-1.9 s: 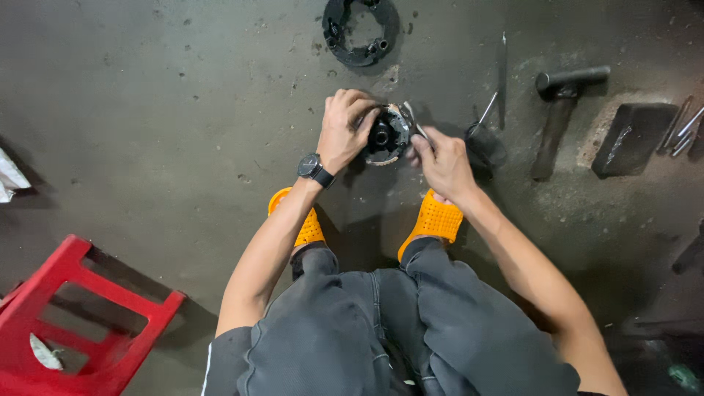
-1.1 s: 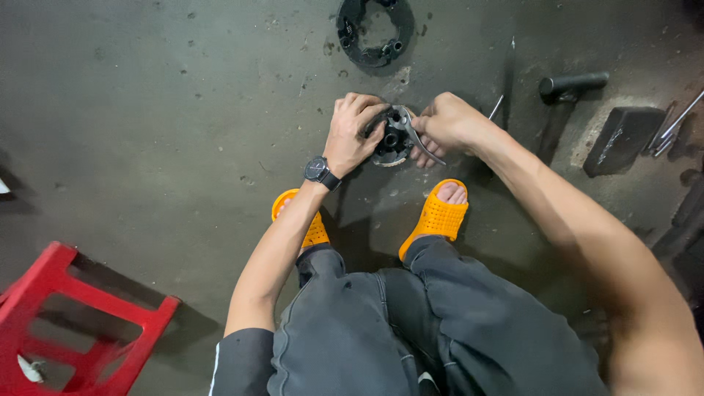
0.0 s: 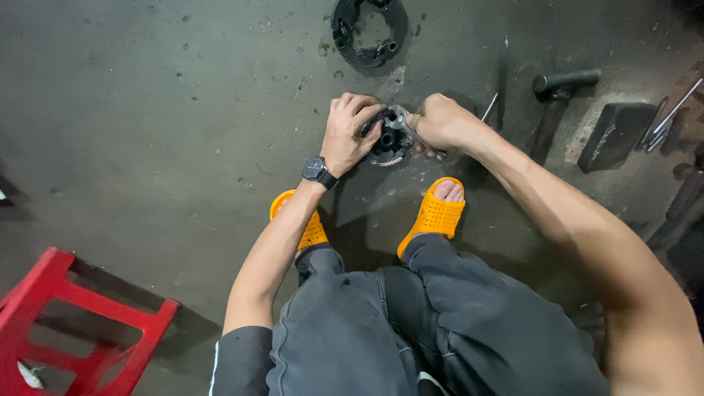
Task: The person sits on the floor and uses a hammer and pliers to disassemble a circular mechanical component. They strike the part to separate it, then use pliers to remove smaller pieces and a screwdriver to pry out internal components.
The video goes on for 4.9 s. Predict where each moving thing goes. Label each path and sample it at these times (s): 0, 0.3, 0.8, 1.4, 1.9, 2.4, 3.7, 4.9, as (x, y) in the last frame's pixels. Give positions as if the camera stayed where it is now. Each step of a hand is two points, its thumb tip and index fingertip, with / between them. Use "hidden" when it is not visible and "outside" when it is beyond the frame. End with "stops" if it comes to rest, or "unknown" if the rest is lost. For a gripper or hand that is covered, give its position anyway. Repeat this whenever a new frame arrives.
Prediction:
metal pliers: (409, 131) (410, 130) (412, 76) (415, 110) (446, 147) (499, 156) (438, 135) (400, 125)
left hand: (380, 121)/(385, 109) (379, 125)/(383, 106) (385, 168)/(369, 121) (389, 162)/(370, 115) (363, 23)/(357, 32) (357, 30)/(354, 35) (352, 22)/(360, 21) (386, 115)/(386, 113)
right hand: (408, 120)/(413, 130) (408, 121)/(414, 136) (416, 89)/(412, 105) (419, 121)/(416, 143) (449, 156)/(440, 169) (478, 155)/(473, 153) (425, 143)/(419, 147) (400, 138)/(401, 141)

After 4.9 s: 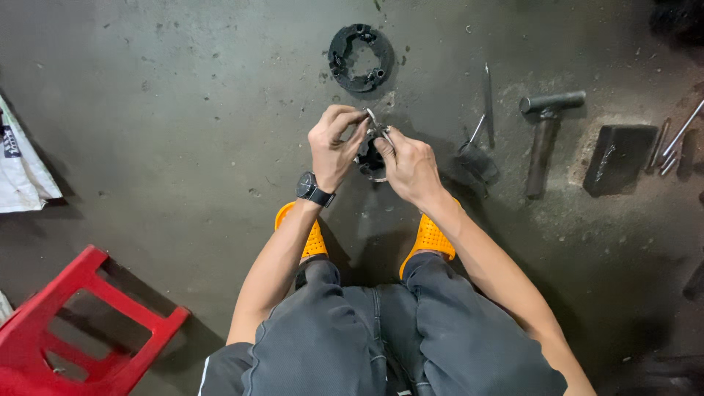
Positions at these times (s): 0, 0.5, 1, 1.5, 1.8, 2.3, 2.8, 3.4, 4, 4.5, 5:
metal pliers: (381, 129) (387, 132) (417, 155) (428, 113) (448, 132) (437, 145) (432, 145) (404, 150) (401, 143) stops
left hand: (366, 119)/(366, 117) (374, 124)/(374, 122) (366, 150)/(362, 148) (356, 147)/(351, 147) (377, 143)/(367, 139) (382, 122)/(384, 118) (383, 128)/(381, 125) (377, 135)/(383, 125) (377, 132)/(382, 123) (377, 133)/(381, 123) (378, 141)/(379, 116)
right hand: (379, 139)/(384, 145) (391, 141)/(386, 153) (412, 164)/(404, 176) (428, 127)/(422, 141) (442, 141)/(430, 152) (433, 154)/(423, 165) (428, 153)/(419, 168) (402, 138)/(401, 150) (396, 132)/(403, 149) stops

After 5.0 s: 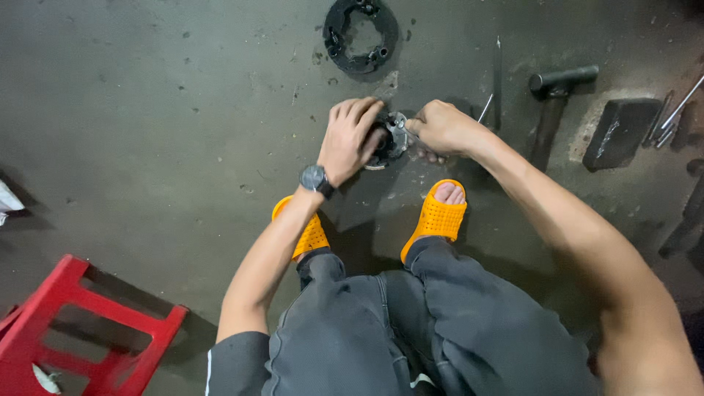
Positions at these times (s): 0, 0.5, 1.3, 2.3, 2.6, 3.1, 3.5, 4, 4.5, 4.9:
metal pliers: (406, 132) (401, 89) hidden hidden hidden hidden hidden (451, 86) stops
black curved clutch shoe: hidden hidden (365, 21) (369, 83) (379, 99) (372, 74) (340, 64) (360, 72) stops
left hand: (381, 131)/(382, 104) (378, 171)/(361, 126) (341, 33)/(331, 1) (347, 79)/(350, 59) (360, 106)/(357, 90) (362, 78)/(349, 72) (333, 72)/(326, 56) (339, 67)/(353, 47) (358, 80)/(354, 69) (353, 79)/(349, 75)
right hand: (407, 123)/(412, 142) (409, 101)/(407, 117) (378, 33)/(393, 1) (386, 86)/(384, 65) (404, 105)/(398, 80) (372, 77)/(379, 56) (421, 3)/outside (374, 72)/(369, 59) (371, 83)/(372, 54) (381, 73)/(382, 63)

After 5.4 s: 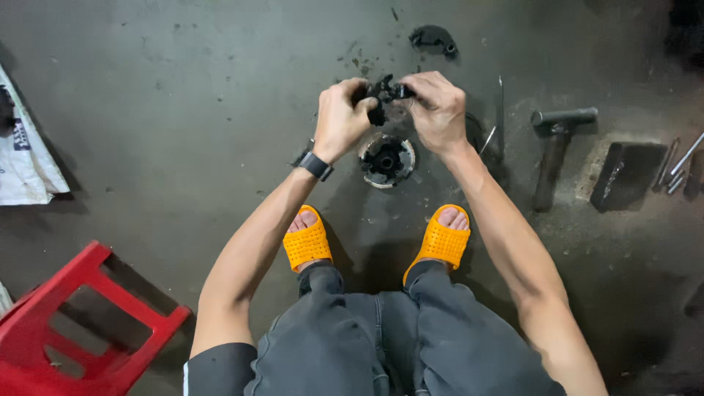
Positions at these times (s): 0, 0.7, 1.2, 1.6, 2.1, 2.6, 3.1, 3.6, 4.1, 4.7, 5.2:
round clutch assembly with pale pads: (386, 161) (397, 155) (361, 153) (305, 144) stops
black curved clutch shoe: (383, 96) (362, 51) (362, 51) (362, 51) (384, 98) (390, 123) (391, 123) (391, 126) (392, 124) (399, 121) (409, 124)
black curved clutch shoe: hidden (348, 33) (348, 33) (348, 33) hidden hidden hidden hidden hidden (379, 127) (366, 94)
small black-handled screwdriver: hidden (505, 116) (524, 110) (502, 134) (478, 160) (425, 163) (408, 154) (405, 151) (402, 146) (421, 144) (444, 181)
black oil can with thin spout: (493, 165) (493, 165) (493, 165) (492, 175) (526, 157) stops
left hand: (368, 103)/(367, 102) (385, 176)/(395, 119) (359, 179)/(389, 151) (347, 110)/(338, 49) (381, 121)/(384, 69) (372, 126)/(361, 114) (379, 121)/(365, 123) (377, 123)/(365, 125) (379, 123)/(366, 124) (379, 125)/(366, 125) (396, 111)/(412, 91)
right hand: (393, 95)/(399, 85) (493, 107)/(494, 105) (516, 107)/(520, 105) (470, 162)/(491, 137) (474, 171)/(490, 168) (424, 169)/(421, 164) (410, 160)/(410, 158) (405, 154)/(403, 152) (404, 149)/(402, 150) (421, 151)/(426, 148) (441, 182)/(441, 186)

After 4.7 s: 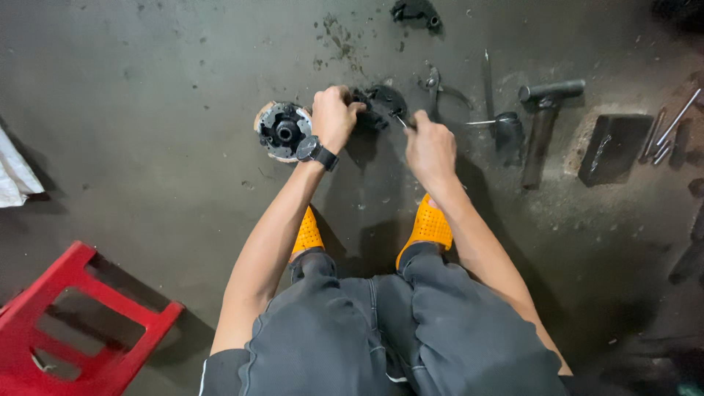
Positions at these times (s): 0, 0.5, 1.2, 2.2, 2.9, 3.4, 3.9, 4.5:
black curved clutch shoe: (384, 101) (394, 104) (380, 119) (391, 145) (378, 130) (371, 131) (375, 134) (377, 138)
black curved clutch shoe: (363, 108) (341, 75) stops
small black-handled screwdriver: (407, 124) (432, 161) (450, 140) (418, 143) (396, 126) (410, 123) (405, 133) (404, 136)
left hand: (363, 106)/(350, 106) (380, 90)/(396, 68) (387, 134)/(377, 124) (390, 160)/(384, 133) (378, 137)/(373, 128) (373, 138)/(369, 130) (382, 144)/(371, 132) (381, 146)/(377, 136)
right hand: (408, 131)/(412, 128) (429, 162)/(429, 167) (435, 135)/(434, 133) (399, 144)/(407, 140) (389, 126)/(397, 129) (402, 121)/(403, 123) (385, 131)/(399, 138) (382, 130)/(402, 148)

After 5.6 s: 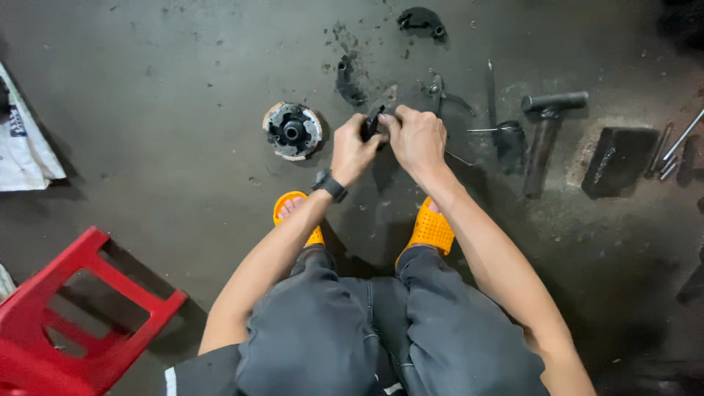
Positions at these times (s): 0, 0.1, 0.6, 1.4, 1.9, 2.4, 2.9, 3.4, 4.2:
black curved clutch shoe: (372, 123) (366, 130) (345, 116) (355, 121) (352, 126) (362, 132) (357, 140) (384, 156) (384, 154)
small black-handled screwdriver: (396, 117) (398, 114) (403, 133) (390, 141) hidden hidden hidden (415, 151) (514, 71)
left hand: (386, 136)/(372, 128) (383, 134)/(366, 130) (345, 116)/(340, 119) (351, 122)/(348, 123) (351, 126)/(350, 125) (345, 125)/(354, 140) (348, 130)/(351, 141) (377, 148)/(360, 168) (369, 150)/(370, 140)
right hand: (385, 119)/(396, 127) (391, 116)/(398, 121) (395, 132)/(391, 130) (385, 139)/(379, 114) (382, 140)/(369, 121) (384, 142)/(380, 120) (377, 156)/(369, 139) (413, 156)/(413, 149) (491, 75)/(505, 71)

